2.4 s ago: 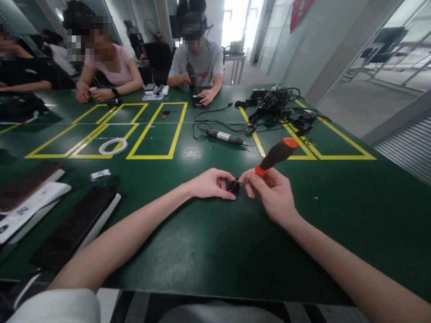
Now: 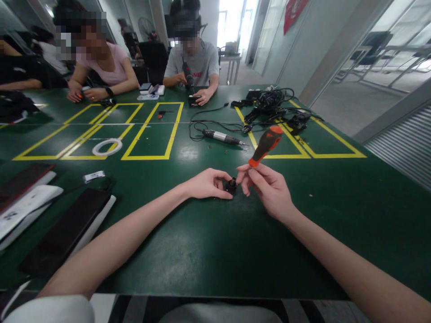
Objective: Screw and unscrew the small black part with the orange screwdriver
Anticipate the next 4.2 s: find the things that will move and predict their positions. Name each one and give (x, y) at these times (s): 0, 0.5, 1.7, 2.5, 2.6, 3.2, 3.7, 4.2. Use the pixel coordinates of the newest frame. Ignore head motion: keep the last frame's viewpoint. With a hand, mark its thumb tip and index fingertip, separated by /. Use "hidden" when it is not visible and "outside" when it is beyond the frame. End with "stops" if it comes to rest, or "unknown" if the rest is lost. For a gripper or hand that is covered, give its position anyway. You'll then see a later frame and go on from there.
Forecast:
right hand: (248, 170)/(239, 172) (249, 172)/(240, 171) (245, 172)/(244, 177) (242, 175)/(244, 178) (245, 172)/(241, 177) (245, 173)/(240, 173) (245, 172)/(242, 173) (241, 175)/(241, 171)

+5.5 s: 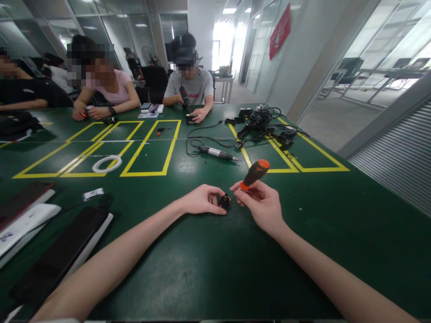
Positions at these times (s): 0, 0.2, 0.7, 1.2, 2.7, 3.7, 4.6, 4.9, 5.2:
orange and black screwdriver: (248, 180) (248, 171) (249, 173) (248, 174) (246, 174) (250, 176) (251, 181) (250, 178) (254, 183)
right hand: (232, 191)/(237, 193) (239, 185)/(232, 187) (242, 186)/(237, 191) (240, 186)/(235, 191) (239, 185)/(236, 193) (240, 187)/(235, 190) (233, 192)/(237, 195) (239, 190)/(233, 186) (233, 192)/(241, 195)

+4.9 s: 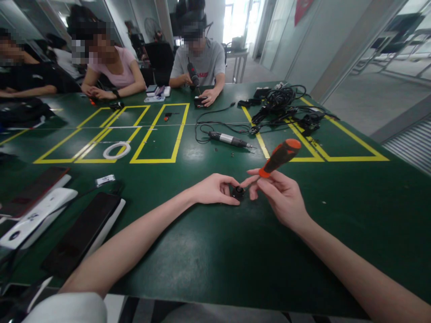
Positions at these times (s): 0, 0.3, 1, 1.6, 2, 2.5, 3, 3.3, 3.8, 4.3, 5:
orange and black screwdriver: (269, 167) (273, 172) (262, 166) (299, 178) (281, 215) (290, 204) (295, 197) (293, 201) (302, 201) (289, 178) (313, 181)
small black part: (237, 193) (237, 192) (236, 193) (229, 178) (228, 176) (228, 175) (229, 176) (228, 176) (225, 170) (226, 169) (230, 181)
left hand: (242, 207)/(240, 196) (241, 207)/(242, 195) (241, 208)/(240, 195) (235, 171)/(234, 184) (232, 168)/(233, 183) (243, 186)/(234, 184) (243, 186)/(236, 185) (242, 184)/(233, 186) (230, 174)/(227, 178) (235, 175)/(229, 173) (234, 192)/(239, 175)
right hand: (255, 180)/(247, 175) (248, 182)/(256, 185) (253, 181)/(247, 180) (260, 172)/(250, 182) (244, 192)/(232, 192) (250, 184)/(237, 190) (252, 182)/(239, 189) (251, 184)/(238, 191) (258, 178)/(245, 183) (261, 164)/(251, 172) (269, 172)/(250, 184)

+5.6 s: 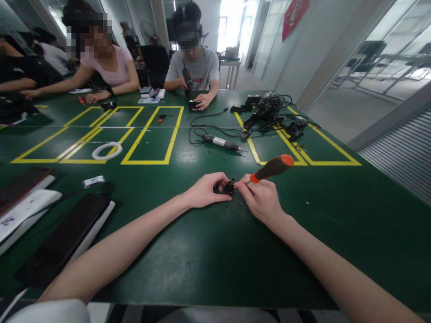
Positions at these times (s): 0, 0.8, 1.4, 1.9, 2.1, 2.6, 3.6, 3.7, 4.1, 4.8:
orange and black screwdriver: (261, 174) (251, 164) (242, 163) (240, 164) (236, 163) (233, 162) (235, 166) (235, 165) (227, 167) (235, 171)
small black part: (226, 188) (233, 190) (235, 191) (236, 192) (232, 193) stops
left hand: (233, 201)/(228, 190) (228, 176)/(237, 153) (240, 178)/(243, 175) (245, 183)/(234, 176) (243, 184)/(237, 177) (238, 183)/(231, 178) (235, 185)/(232, 182) (238, 184)/(232, 179) (232, 182)/(228, 183) (237, 189)/(227, 184)
right hand: (235, 183)/(233, 192) (234, 178)/(221, 182) (226, 190)/(222, 194) (229, 198)/(223, 192) (238, 198)/(228, 189) (238, 206)/(240, 209) (226, 199)/(225, 191) stops

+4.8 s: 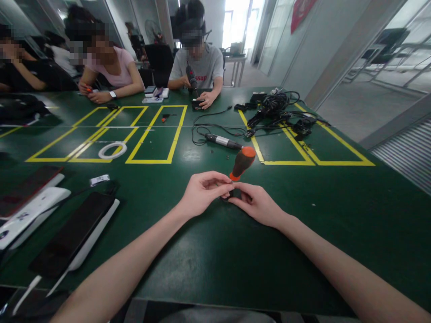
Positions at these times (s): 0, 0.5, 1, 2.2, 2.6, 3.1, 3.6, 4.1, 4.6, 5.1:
orange and black screwdriver: (237, 171) (233, 165) (228, 165) (225, 166) (222, 169) (219, 168) (228, 169) (221, 167) stops
left hand: (239, 190)/(230, 185) (237, 183)/(232, 183) (233, 180)/(230, 179) (230, 180)/(229, 182) (231, 186)/(222, 178) (231, 185)/(218, 178) (232, 187)/(222, 182) (228, 181)/(229, 181) (231, 184)/(222, 178) (232, 186)/(226, 174)

